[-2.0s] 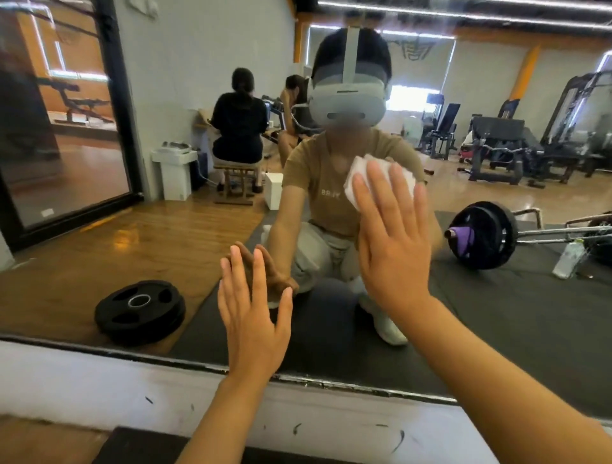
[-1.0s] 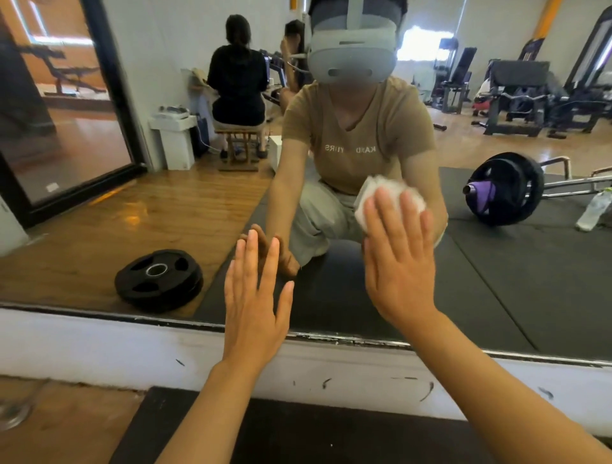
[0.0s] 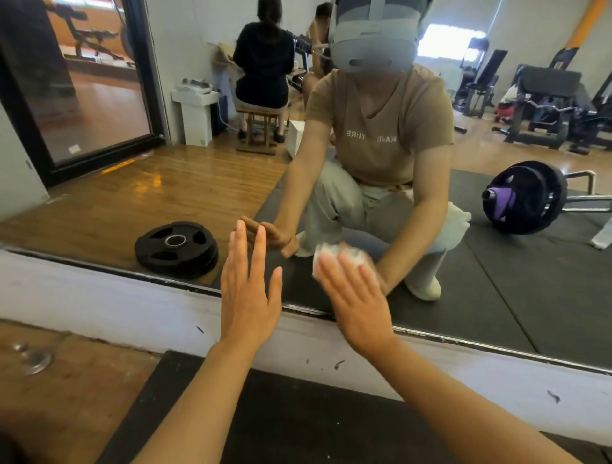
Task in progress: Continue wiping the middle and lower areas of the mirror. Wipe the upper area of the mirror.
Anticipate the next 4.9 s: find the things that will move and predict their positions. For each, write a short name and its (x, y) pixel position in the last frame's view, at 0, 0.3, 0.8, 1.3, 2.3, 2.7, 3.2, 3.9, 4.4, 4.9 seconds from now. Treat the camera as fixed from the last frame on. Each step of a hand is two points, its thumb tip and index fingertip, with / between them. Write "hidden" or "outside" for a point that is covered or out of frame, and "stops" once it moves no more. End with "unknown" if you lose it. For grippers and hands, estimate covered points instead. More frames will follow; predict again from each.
folded white wipe: (341, 260) (328, 277) (323, 180) (303, 187) (221, 159) (204, 223) (235, 228) (312, 249) (398, 48) hidden
left hand: (278, 267)/(259, 228) (276, 269)/(258, 227) (279, 275)/(258, 229) (264, 278)/(253, 232) (175, 250)/(156, 210) (155, 254)/(142, 215) (163, 253)/(138, 213) (236, 250)/(225, 203) (300, 41)/outside unknown
right hand: (340, 289)/(321, 261) (348, 293)/(314, 272) (326, 213)/(303, 176) (320, 210)/(284, 187) (241, 187)/(204, 164) (210, 257)/(166, 227) (244, 252)/(206, 235) (349, 284)/(298, 252) (428, 112)/(368, 34) unknown

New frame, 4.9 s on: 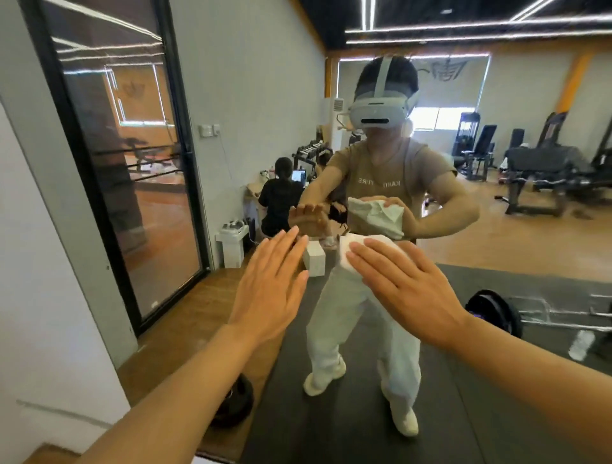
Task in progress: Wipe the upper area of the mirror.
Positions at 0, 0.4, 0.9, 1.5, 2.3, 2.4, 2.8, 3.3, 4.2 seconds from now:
folded white wipe: (365, 250) (425, 20) outside outside outside outside hidden outside outside
left hand: (307, 268)/(303, 235) (352, 65)/(344, 23) outside outside outside outside outside outside outside
right hand: (377, 278)/(354, 246) (433, 60)/(428, 12) outside outside outside outside outside outside outside

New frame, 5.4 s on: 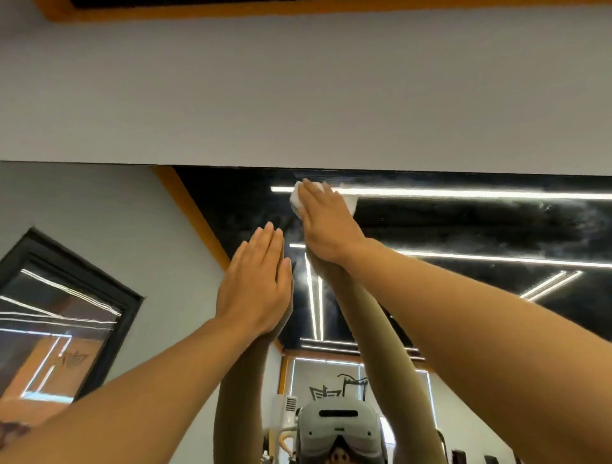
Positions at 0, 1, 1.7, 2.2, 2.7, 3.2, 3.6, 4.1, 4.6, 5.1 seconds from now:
folded white wipe: (321, 199) (295, 262) (279, 300) (275, 220) (330, 244) (374, 311) (422, 214) (460, 336) (491, 204) (545, 340)
left hand: (288, 254)/(278, 220) (253, 268)/(256, 231) (232, 270)/(231, 230) (225, 267)/(226, 230) (252, 274)/(255, 241) (263, 273)/(258, 242) (352, 296)/(341, 255) (363, 303)/(342, 257) (448, 332)/(429, 278) (443, 333)/(423, 282)
right hand: (302, 218)/(303, 181) (291, 285)/(266, 261) (271, 330)/(243, 312) (260, 229)/(248, 211) (319, 265)/(298, 238) (358, 348)/(326, 319) (407, 222)/(391, 197) (463, 371)/(415, 340) (475, 214)/(461, 195) (556, 372)/(495, 343)

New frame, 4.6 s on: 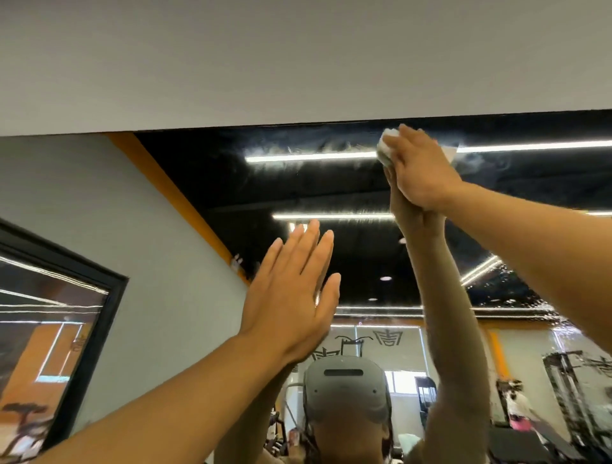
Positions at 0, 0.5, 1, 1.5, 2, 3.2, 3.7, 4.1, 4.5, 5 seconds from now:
folded white wipe: (413, 150) (424, 274) (453, 164) (522, 327) (542, 383) (549, 408) (510, 351) outside (466, 261) outside
left hand: (336, 274)/(329, 225) (335, 276)/(327, 230) (337, 276)/(328, 232) (373, 340)/(361, 288) (372, 380)/(355, 320) (369, 380)/(356, 319) (370, 380)/(356, 319) (368, 441)/(356, 361) outside/(330, 391) outside/(332, 391)
right hand: (397, 162)/(386, 143) (427, 301)/(385, 281) (431, 178)/(426, 152) (476, 355)/(467, 295) (533, 439)/(474, 369) outside/(479, 388) (464, 385)/(454, 325) outside (424, 270)/(423, 231) outside

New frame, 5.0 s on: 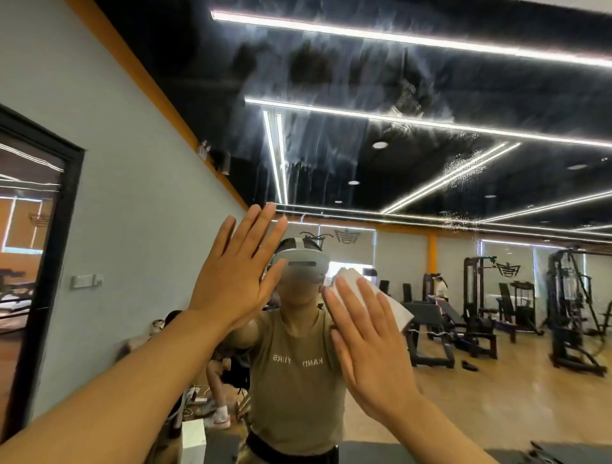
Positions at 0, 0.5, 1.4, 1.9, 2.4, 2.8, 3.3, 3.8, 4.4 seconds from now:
folded white wipe: (368, 300) (366, 122) (336, 135) (307, 272) (301, 164) (288, 186) (257, 305) (273, 144) (210, 281)
left hand: (284, 256)/(277, 215) (280, 258)/(277, 214) (230, 256)/(217, 208) (223, 261)/(213, 216) (221, 267)/(213, 220) (216, 271)/(212, 221) (143, 304)/(142, 258) (145, 308)/(142, 260) (143, 310)/(142, 263)
right hand: (336, 330)/(330, 288) (335, 126)/(342, 94) (307, 147)/(306, 117) (273, 298)/(276, 258) (272, 184)/(272, 153) (255, 206)/(257, 172) (255, 340)/(218, 315) (238, 150)/(249, 119) (217, 313)/(168, 290)

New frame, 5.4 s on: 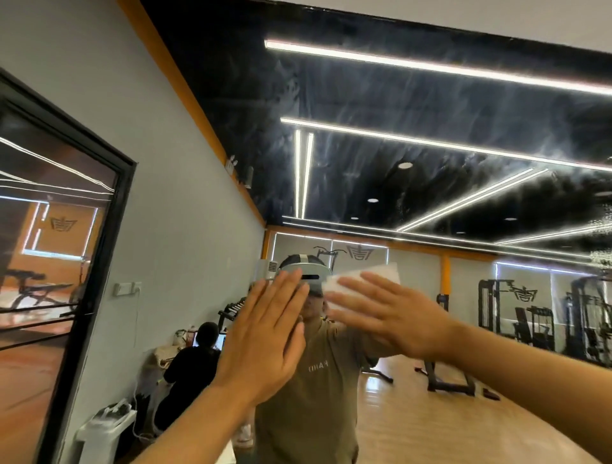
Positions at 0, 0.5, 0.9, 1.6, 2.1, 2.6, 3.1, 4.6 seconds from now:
folded white wipe: (361, 287) (350, 140) (324, 296) (322, 185) (320, 376) (374, 211) (371, 376) (535, 243)
left hand: (301, 324)/(302, 280) (273, 304)/(268, 263) (268, 304)/(266, 262) (265, 303)/(265, 263) (264, 305)/(265, 263) (266, 303)/(265, 262) (305, 344)/(308, 296) (457, 390)/(448, 341)
right hand: (366, 325)/(327, 299) (317, 148)/(318, 121) (307, 332)/(285, 298) (297, 204)/(292, 175) (321, 419)/(279, 388) (348, 224)/(348, 194) (367, 414)/(335, 384) (525, 259)/(512, 230)

